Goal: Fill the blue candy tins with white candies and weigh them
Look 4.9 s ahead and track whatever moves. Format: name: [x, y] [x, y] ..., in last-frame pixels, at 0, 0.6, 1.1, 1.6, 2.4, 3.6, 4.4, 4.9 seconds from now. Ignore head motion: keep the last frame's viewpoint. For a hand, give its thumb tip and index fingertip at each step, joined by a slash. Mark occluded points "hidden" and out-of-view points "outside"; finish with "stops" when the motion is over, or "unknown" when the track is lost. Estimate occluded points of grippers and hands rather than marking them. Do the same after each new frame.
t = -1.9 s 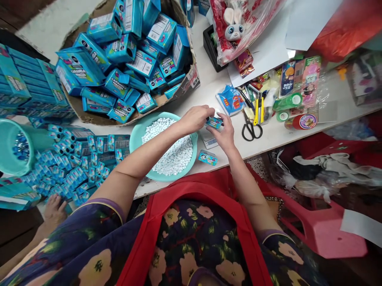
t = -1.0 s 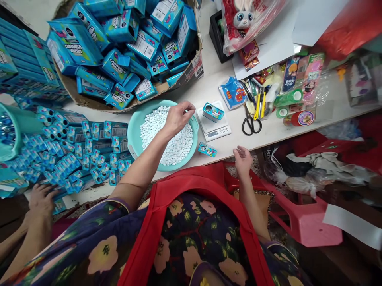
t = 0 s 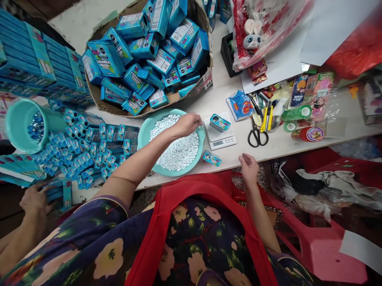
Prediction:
blue candy tin: [220, 123] [220, 123] [220, 123] [220, 123] [220, 123] [220, 123] [204, 141] [193, 154]
left hand: [197, 126]/[202, 128] [209, 113]/[216, 111] [210, 122]/[215, 111] [183, 134]/[183, 131] [214, 121]/[218, 121] [209, 116]/[211, 108] unknown
right hand: [240, 156]/[242, 154] [245, 158]/[247, 156] [241, 158]/[243, 156] [233, 157]/[234, 153] [239, 157]/[240, 153] [240, 158]/[241, 155] [210, 164]/[213, 152] [192, 162]/[199, 150]

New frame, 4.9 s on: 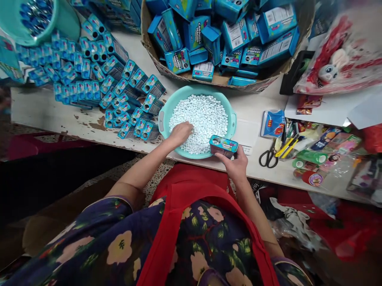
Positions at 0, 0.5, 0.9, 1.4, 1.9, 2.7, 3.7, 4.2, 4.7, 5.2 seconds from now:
blue candy tin: [224, 146] [224, 145] [218, 145] [169, 147] [152, 136] stops
blue candy tin: hidden hidden hidden hidden [231, 160] [251, 134] [243, 143] [248, 138] [254, 133] [255, 133]
left hand: [191, 130]/[192, 130] [192, 128]/[195, 128] [208, 139]/[214, 139] [172, 152]/[167, 143] [156, 142]/[143, 135] [206, 119]/[199, 125] [245, 101]/[244, 120] [232, 96]/[233, 108] [212, 112]/[209, 118] [225, 108]/[220, 114]
right hand: [215, 152]/[225, 145] [216, 150]/[226, 143] [212, 149]/[221, 141] [218, 155]/[232, 141] [227, 161]/[233, 157] [262, 156]/[269, 152] [240, 147]/[250, 140] [245, 143]/[254, 136] [256, 141]/[268, 134] [269, 165]/[269, 165]

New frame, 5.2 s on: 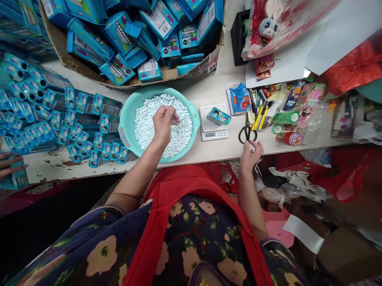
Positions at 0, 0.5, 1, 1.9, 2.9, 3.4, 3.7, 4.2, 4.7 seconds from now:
blue candy tin: [219, 117] [219, 117] [219, 117] [223, 119] [119, 150] hidden hidden hidden hidden
bunch of blue candy tins: [91, 127] [91, 127] [91, 127] [91, 127] [91, 130] [86, 130] [71, 127] [61, 129] [61, 129]
left hand: [174, 104]/[174, 112] [197, 107]/[196, 109] [174, 118]/[173, 119] [215, 117]/[223, 113] [127, 155]/[107, 160] [123, 144]/[89, 158] [107, 138]/[75, 156] [107, 135]/[73, 143] [144, 35]/[142, 31]
right hand: [247, 142]/[249, 142] [247, 147]/[249, 146] [240, 141]/[242, 140] [219, 123]/[226, 113] [100, 153]/[120, 136] [74, 111]/[99, 93] unknown

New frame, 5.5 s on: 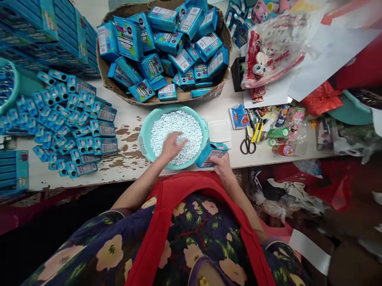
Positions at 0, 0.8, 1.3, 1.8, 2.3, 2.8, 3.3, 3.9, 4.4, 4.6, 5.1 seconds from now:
blue candy tin: [212, 154] [200, 145] [188, 143] [188, 142] [189, 144] [190, 141] [188, 141] [192, 146] [193, 149] [192, 147] [189, 148]
left hand: [186, 141]/[184, 139] [176, 124]/[179, 130] [174, 120]/[174, 123] [178, 115]/[176, 120] [182, 114]/[179, 121] [183, 112]/[182, 121] [181, 112]/[182, 120] [178, 113]/[181, 117] [183, 133]/[181, 136] [176, 125]/[177, 131] [177, 120]/[177, 125]
right hand: [208, 158]/[212, 149] [194, 147]/[201, 140] [183, 146]/[186, 139] [182, 144]/[185, 138] [183, 144]/[186, 138] [183, 144]/[186, 137] [180, 143]/[185, 137] [183, 149]/[190, 139] [187, 152]/[193, 144] [185, 150]/[191, 142] [183, 150]/[186, 142]

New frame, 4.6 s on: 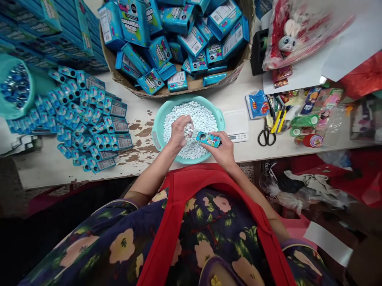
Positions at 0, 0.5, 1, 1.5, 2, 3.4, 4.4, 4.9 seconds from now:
blue candy tin: [208, 140] [205, 141] [205, 138] [202, 134] [204, 134] [242, 117] stops
blue candy tin: hidden hidden hidden hidden hidden [203, 66] [210, 149] [211, 141]
left hand: [191, 116]/[191, 123] [194, 111]/[192, 116] [198, 108]/[196, 122] [184, 99]/[190, 116] [180, 101]/[186, 113] [201, 80]/[200, 62] [201, 133]/[197, 129] [194, 120]/[191, 125]
right hand: [201, 143]/[207, 135] [199, 143]/[202, 134] [197, 142]/[201, 131] [195, 140]/[200, 128] [197, 138]/[202, 126] [239, 118]/[251, 111] [214, 147]/[214, 140] [203, 144]/[210, 136]

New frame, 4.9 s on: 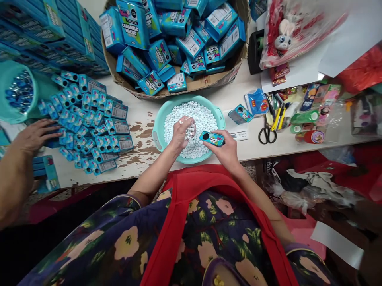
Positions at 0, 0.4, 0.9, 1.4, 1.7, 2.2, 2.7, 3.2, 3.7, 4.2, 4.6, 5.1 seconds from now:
blue candy tin: [212, 139] [202, 138] [205, 134] [202, 131] [204, 130] [202, 134] [217, 137] [208, 134] [202, 135] [205, 133] [210, 134] [210, 140]
left hand: [194, 118]/[192, 124] [192, 111]/[191, 118] [189, 100]/[194, 112] [197, 103]/[195, 112] [199, 101]/[196, 109] [204, 106]/[202, 114] [205, 122]/[203, 120] [188, 111]/[187, 118] [194, 105]/[191, 112] [197, 101]/[195, 117] [182, 94]/[183, 112] [196, 122]/[195, 124]
right hand: [204, 142]/[211, 134] [196, 140]/[199, 132] [196, 136]/[200, 129] [194, 135]/[199, 127] [194, 134]/[200, 126] [195, 136]/[200, 129] [208, 141]/[216, 130] [202, 137]/[207, 129] [194, 137]/[199, 129] [196, 136]/[202, 127] [199, 137]/[206, 127] [203, 148]/[208, 135]

